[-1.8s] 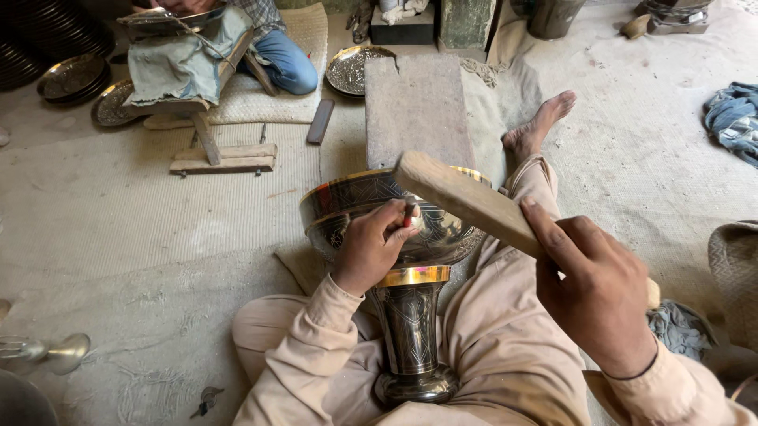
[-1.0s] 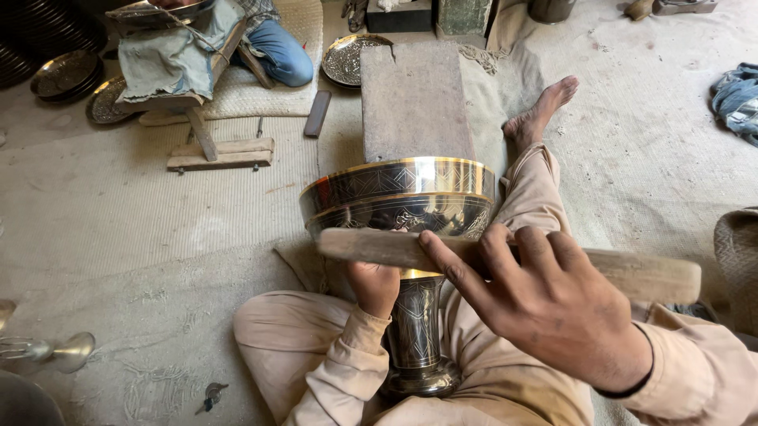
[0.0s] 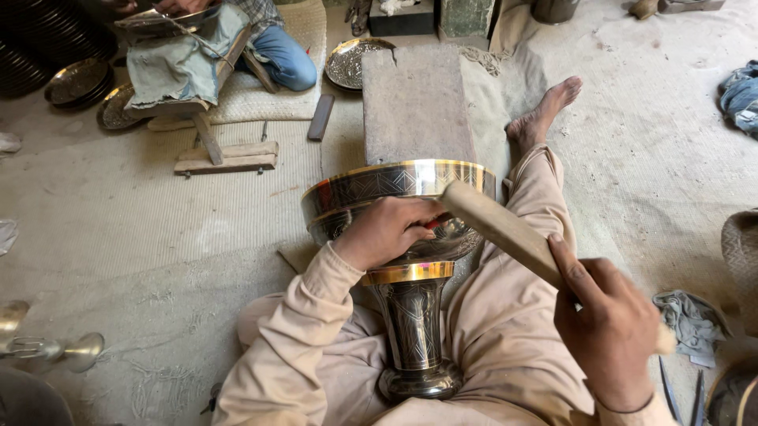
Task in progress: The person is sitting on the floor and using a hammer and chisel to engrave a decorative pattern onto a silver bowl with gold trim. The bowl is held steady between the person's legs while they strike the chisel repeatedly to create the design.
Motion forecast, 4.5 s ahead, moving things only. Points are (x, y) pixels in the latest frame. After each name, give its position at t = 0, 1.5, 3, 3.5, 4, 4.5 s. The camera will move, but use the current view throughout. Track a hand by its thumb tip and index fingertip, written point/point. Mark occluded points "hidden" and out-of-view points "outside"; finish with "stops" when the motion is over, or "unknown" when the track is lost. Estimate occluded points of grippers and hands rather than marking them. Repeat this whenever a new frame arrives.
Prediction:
wooden mallet stick: (551, 263) (554, 265) (526, 263) (533, 261) (534, 253) (503, 241)
small chisel with red band: (436, 221) (452, 220) (430, 223) (427, 224) (420, 227) (395, 234)
left hand: (433, 237)/(445, 207) (439, 235)/(465, 208) (425, 236)/(442, 205) (427, 238)/(442, 208) (420, 240)/(430, 210) (407, 238)/(399, 219)
right hand: (570, 276)/(556, 242) (539, 299)/(564, 267) (546, 294)/(543, 256) (543, 292)/(558, 250) (543, 287)/(556, 240) (531, 258)/(512, 215)

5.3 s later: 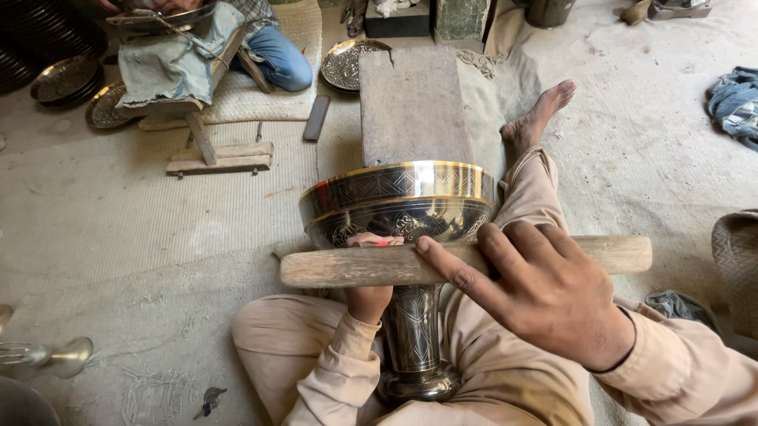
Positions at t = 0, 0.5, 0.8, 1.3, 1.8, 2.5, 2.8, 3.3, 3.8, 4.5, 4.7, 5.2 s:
wooden mallet stick: (468, 262) (468, 263) (492, 260) (532, 257) (546, 294) (532, 261) (524, 260) (518, 263) (515, 272) (534, 259) (531, 263) (517, 258)
small chisel with red band: (379, 244) (372, 247) (377, 249) (406, 245) (439, 240) (437, 221) (438, 219) (431, 227) (418, 218) (419, 232) (417, 232) (406, 233)
left hand: (393, 248)/(386, 244) (395, 246)/(375, 243) (391, 246)/(378, 242) (418, 236)/(414, 221) (429, 249)/(449, 231) (432, 237)/(449, 207) (431, 237)/(449, 205) (429, 239)/(446, 212) (419, 239)/(427, 204) (418, 244)/(427, 217) (418, 244)/(425, 220) (409, 244)/(410, 223)
right hand: (478, 268)/(417, 239) (465, 264)/(407, 243) (460, 267)/(409, 245) (559, 268)/(536, 233) (543, 312)/(574, 285) (544, 295)/(558, 255) (542, 297)/(544, 255) (536, 300)/(539, 261) (527, 306)/(523, 260) (541, 283)/(560, 244) (538, 286)/(557, 249) (533, 280)/(539, 237)

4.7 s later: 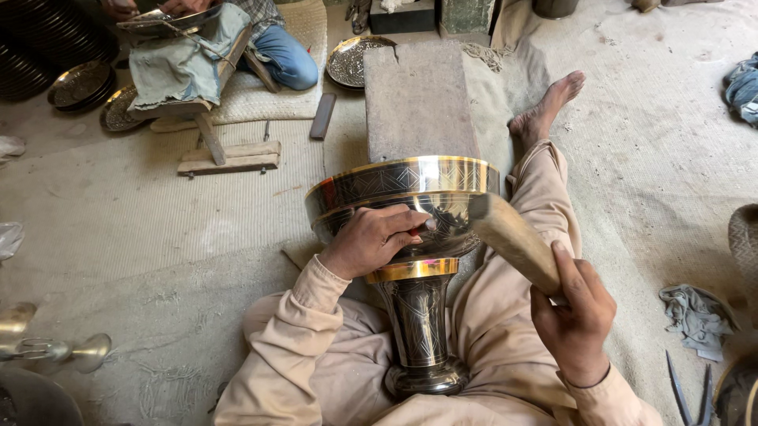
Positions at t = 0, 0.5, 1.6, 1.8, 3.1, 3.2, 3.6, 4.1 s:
wooden mallet stick: (533, 258) (519, 253) (474, 260) (444, 266) (516, 276) (517, 270) (553, 257) (577, 261)
small chisel with red band: (418, 228) (407, 230) (374, 248) (370, 248) (435, 237) (427, 221) stops
left hand: (419, 240)/(426, 216) (411, 241)/(411, 220) (392, 249)/(382, 244) (396, 245)/(377, 238) (429, 242)/(445, 225) (425, 236)/(435, 208) (430, 237)/(442, 209) (428, 238)/(443, 209)
right hand: (541, 280)/(559, 243) (535, 274)/(539, 230) (454, 263)/(398, 240) (446, 276)/(401, 249) (536, 310)/(540, 271) (535, 310)/(542, 268) (541, 283)/(574, 249) (556, 279)/(590, 254)

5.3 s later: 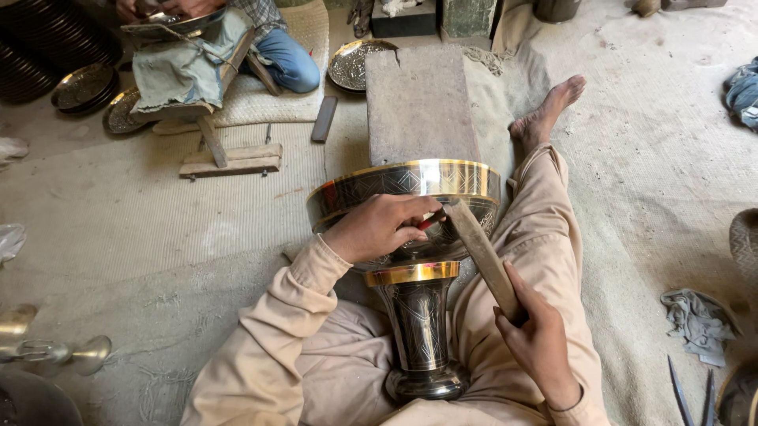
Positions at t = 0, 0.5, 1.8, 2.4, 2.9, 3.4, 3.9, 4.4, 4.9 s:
wooden mallet stick: (490, 267) (525, 263) (493, 271) (532, 274) (525, 257) (473, 223) (447, 242) (433, 249) (504, 234)
small chisel with red band: (430, 220) (433, 230) (442, 251) (437, 240) (421, 231) (382, 232) hidden hidden hidden
left hand: (425, 238)/(440, 205) (428, 242)/(447, 214) (426, 262)/(457, 247) (423, 253)/(455, 232) (418, 242)/(434, 219) (394, 236)/(387, 225) (384, 245)/(377, 238) (385, 244)/(375, 237) (390, 236)/(383, 228)
right hand: (496, 316)/(507, 266) (523, 302)/(549, 265) (496, 317)/(517, 274) (513, 303)/(550, 273) (524, 290)/(545, 249) (497, 238)/(449, 198) (452, 256)/(388, 221) (429, 262)/(368, 241) (476, 238)/(421, 211)

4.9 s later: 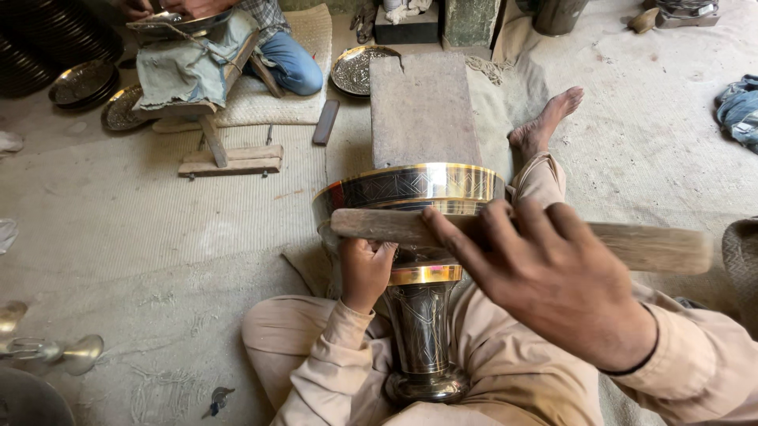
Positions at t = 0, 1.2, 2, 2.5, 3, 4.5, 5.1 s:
wooden mallet stick: (519, 238) (513, 273) (512, 275) (515, 283) (510, 282) (511, 294) (520, 275)
small chisel with red band: hidden (447, 234) (453, 243) (449, 247) (446, 239) (445, 254) (435, 245)
left hand: (395, 238)/(388, 229) (437, 241)/(465, 217) (437, 257)/(466, 239) (434, 259)/(461, 243) (438, 254)/(459, 227) (431, 263)/(458, 249) (426, 254)/(449, 239)
right hand: (489, 241)/(437, 213) (528, 314)/(539, 274) (510, 319)/(534, 279) (502, 319)/(530, 283) (501, 320)/(530, 277) (519, 328)/(539, 296) (528, 314)/(546, 273)

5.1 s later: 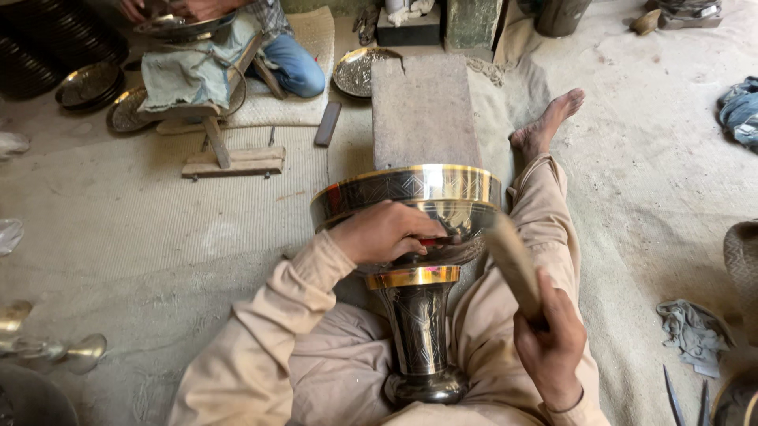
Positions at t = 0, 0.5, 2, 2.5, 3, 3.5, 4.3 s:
wooden mallet stick: (518, 272) (515, 246) (537, 253) (530, 272) (539, 276) hidden hidden
small chisel with red band: (432, 241) (397, 237) (428, 225) (440, 236) (429, 234) (382, 320) hidden
left hand: (424, 250)/(446, 236) (405, 239)/(400, 228) (430, 238)/(436, 212) (432, 246)/(451, 227) (425, 243)/(440, 227) (386, 324)/(395, 325) (400, 333)/(400, 326)
right hand: (525, 311)/(543, 269) (539, 258)/(498, 218) (554, 278)/(552, 227) (543, 304)/(556, 266) (547, 314)/(563, 273) (585, 298)/(603, 283) (532, 170)/(511, 167)

